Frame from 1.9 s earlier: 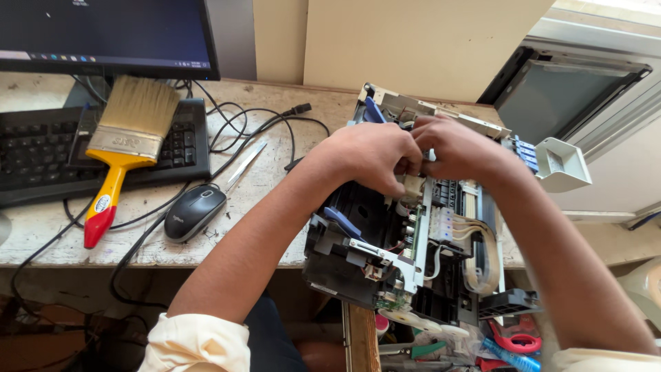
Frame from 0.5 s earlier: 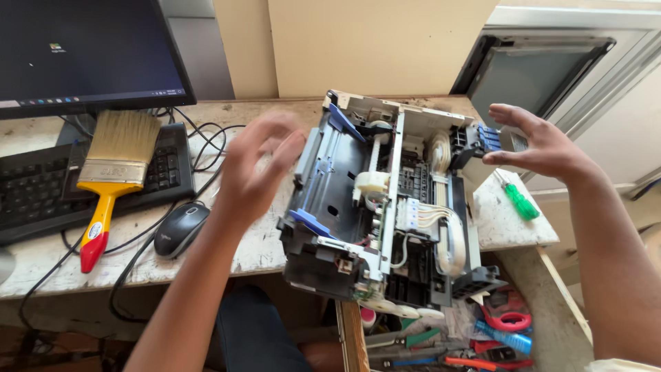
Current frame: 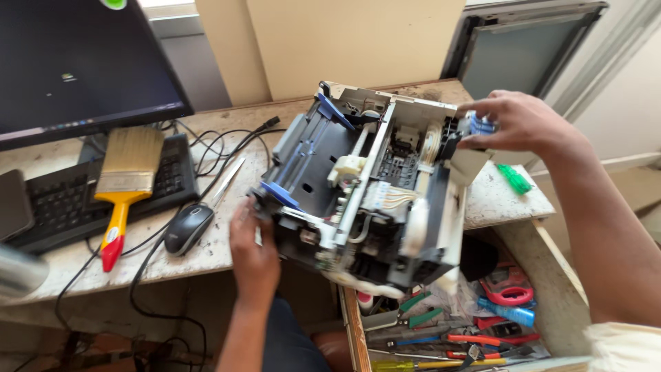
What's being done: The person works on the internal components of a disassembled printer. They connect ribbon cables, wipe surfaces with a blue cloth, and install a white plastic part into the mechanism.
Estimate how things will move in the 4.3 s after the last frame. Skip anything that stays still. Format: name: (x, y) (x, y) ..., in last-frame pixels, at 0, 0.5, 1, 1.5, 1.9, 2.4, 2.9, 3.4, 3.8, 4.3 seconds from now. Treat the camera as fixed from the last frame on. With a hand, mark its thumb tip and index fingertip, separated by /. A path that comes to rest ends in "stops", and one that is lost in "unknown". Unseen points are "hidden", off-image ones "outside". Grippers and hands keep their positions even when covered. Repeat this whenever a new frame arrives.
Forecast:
white plastic roller part: (349, 168) (349, 168) (349, 168) (343, 143) (344, 144) (348, 145) (345, 142) (346, 144) stops
print head carriage with white ink tubes: (386, 200) (386, 200) (386, 200) (386, 200) (307, 196) (295, 198) stops
left hand: (267, 217)/(262, 203) (266, 134)/(272, 132) (246, 92)/(254, 89) (310, 164)/(334, 157) (320, 190)/(318, 190) (341, 150)/(354, 137) stops
right hand: (459, 149)/(461, 114) (467, 191)/(486, 192) (399, 143)/(400, 137) (373, 151)/(370, 142) (375, 152)/(369, 146) (378, 151)/(372, 145) stops

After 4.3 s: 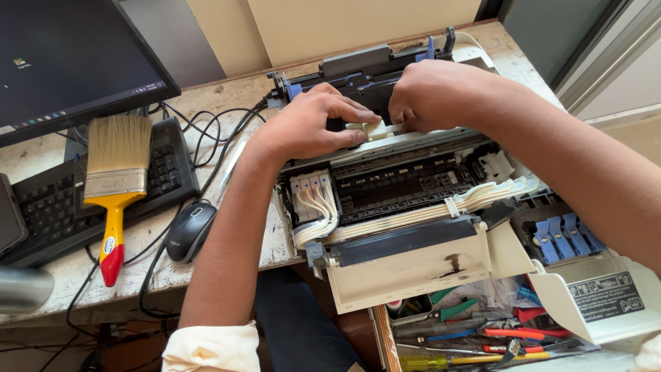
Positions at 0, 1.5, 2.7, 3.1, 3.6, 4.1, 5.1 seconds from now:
left hand: (363, 142)/(377, 120) (362, 143)/(360, 115) (357, 141)/(363, 121) (359, 142)/(366, 120) (363, 138)/(369, 117) (359, 127)/(369, 115) (355, 131)/(374, 112)
right hand: (410, 129)/(403, 124) (406, 122)/(366, 134) (394, 127)/(367, 133) (399, 124)/(364, 132) (402, 121)/(365, 130) (403, 113)/(365, 126) (405, 119)/(371, 131)

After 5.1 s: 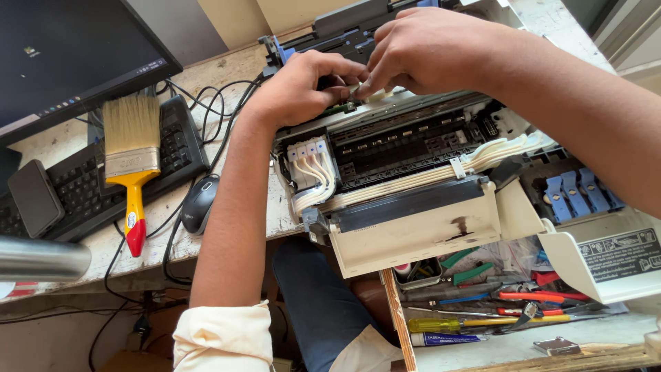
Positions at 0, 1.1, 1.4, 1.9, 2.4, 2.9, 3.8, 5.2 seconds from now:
left hand: (347, 95)/(366, 72) (331, 89)/(364, 71) (340, 91)/(370, 72) (346, 96)/(381, 81) (349, 98)/(389, 84) (350, 100)/(387, 87) (353, 102)/(391, 86) (337, 92)/(390, 91)
right hand: (401, 78)/(365, 95) (395, 70)/(360, 90) (405, 78)/(389, 70) (422, 82)/(407, 84) stops

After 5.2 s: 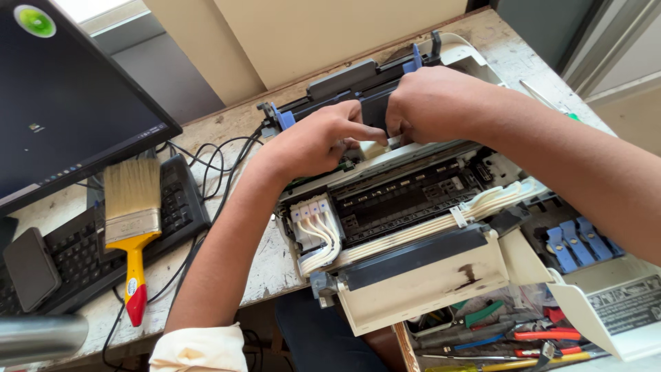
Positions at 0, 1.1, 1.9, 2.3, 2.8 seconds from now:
left hand: (336, 145)/(387, 144) (345, 150)/(386, 140) stops

